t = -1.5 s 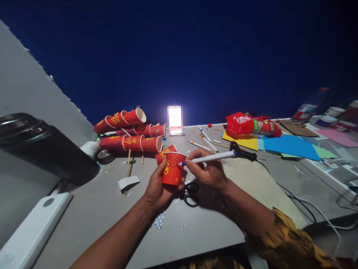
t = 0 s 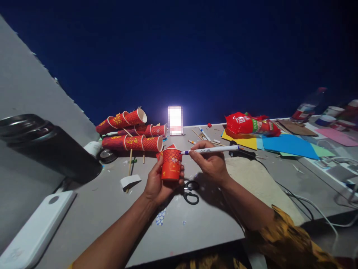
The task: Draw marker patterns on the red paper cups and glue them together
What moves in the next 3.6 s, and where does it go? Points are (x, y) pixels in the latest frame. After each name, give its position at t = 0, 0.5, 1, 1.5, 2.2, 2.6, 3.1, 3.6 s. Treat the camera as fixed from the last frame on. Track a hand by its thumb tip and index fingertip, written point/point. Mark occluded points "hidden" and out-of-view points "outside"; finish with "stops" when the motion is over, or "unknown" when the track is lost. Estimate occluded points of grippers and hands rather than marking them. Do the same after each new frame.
white marker with blue tip: (212, 150) (208, 155) (203, 160) (203, 159) (209, 156) (204, 160) (205, 158) (208, 158)
right hand: (190, 152)/(193, 153) (186, 157)/(189, 159) (182, 164)/(184, 166) (182, 164)/(184, 166) (188, 159)/(189, 161) (184, 163)/(185, 165) stops

